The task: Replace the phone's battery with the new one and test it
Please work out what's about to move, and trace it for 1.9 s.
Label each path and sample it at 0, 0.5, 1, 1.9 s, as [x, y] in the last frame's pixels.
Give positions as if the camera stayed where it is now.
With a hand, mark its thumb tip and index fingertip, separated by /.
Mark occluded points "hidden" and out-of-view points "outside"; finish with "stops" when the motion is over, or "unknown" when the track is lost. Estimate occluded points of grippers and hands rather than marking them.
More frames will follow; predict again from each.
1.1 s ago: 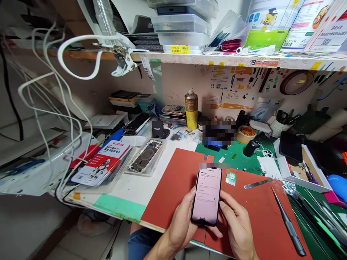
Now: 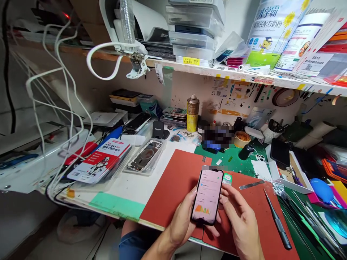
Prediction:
white smartphone: [207, 196] [206, 196] [208, 196] [210, 208]
left hand: [198, 187]/[216, 186] [197, 187]/[218, 191] [198, 190]/[210, 182] [201, 188]/[220, 193]
right hand: [223, 195]/[219, 186] [224, 199]/[221, 191] [222, 205]/[228, 189] [235, 211]/[231, 184]

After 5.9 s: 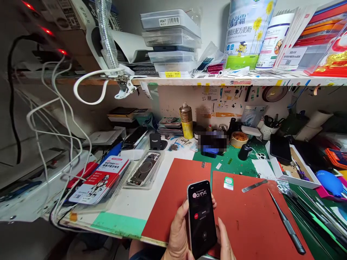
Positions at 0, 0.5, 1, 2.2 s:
white smartphone: [202, 218] [206, 213] [207, 205] [211, 219]
left hand: [188, 200]/[205, 195] [191, 195]/[218, 201] [184, 208]/[195, 198] [193, 234]/[196, 196]

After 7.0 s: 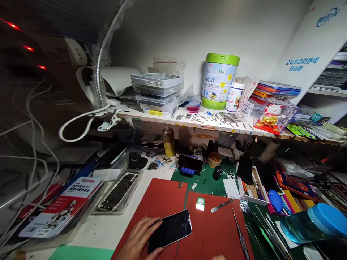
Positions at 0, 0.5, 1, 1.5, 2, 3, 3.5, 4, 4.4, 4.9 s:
black phone display panel: hidden hidden hidden hidden hidden [170, 229] [171, 220] [172, 212] stops
left hand: [158, 244]/[163, 222] [157, 244]/[162, 222] [157, 250]/[164, 224] [157, 259]/[165, 227] outside/[164, 228] [154, 248]/[163, 219] unknown

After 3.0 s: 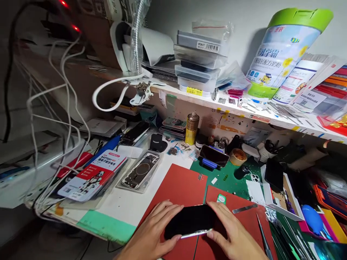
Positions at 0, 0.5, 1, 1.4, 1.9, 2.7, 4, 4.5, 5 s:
white smartphone: [190, 224] [190, 220] [190, 217] [189, 219] [188, 219] [186, 221] [190, 218] stops
black phone display panel: [190, 219] [192, 211] [194, 203] stops

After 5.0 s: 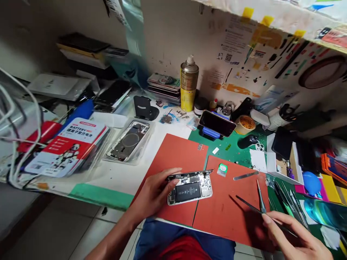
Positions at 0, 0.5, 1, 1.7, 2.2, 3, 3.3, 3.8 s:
white smartphone: [190, 190] [191, 192] [192, 193] [192, 193] [193, 192] [197, 191] stops
thin black pry tool: [265, 215] [226, 184] [224, 183] [222, 180] [212, 187] [191, 192] [185, 195] [188, 196]
right hand: [266, 219]/[266, 215] [234, 185]/[233, 185] [230, 184]/[228, 184] [227, 178]/[225, 179] [219, 187]/[218, 187] [194, 200]/[188, 196] [194, 211]/[182, 206] [195, 211]/[186, 205]

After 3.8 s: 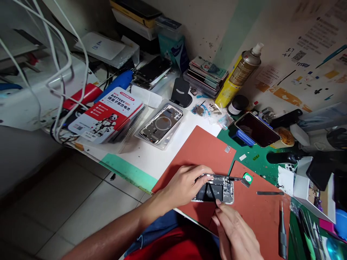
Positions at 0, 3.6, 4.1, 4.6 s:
black phone display panel: [219, 177] [156, 66] stops
left hand: [208, 176]/[214, 176] [158, 72]/[152, 65] [164, 75]/[158, 67] [204, 200]/[218, 178]

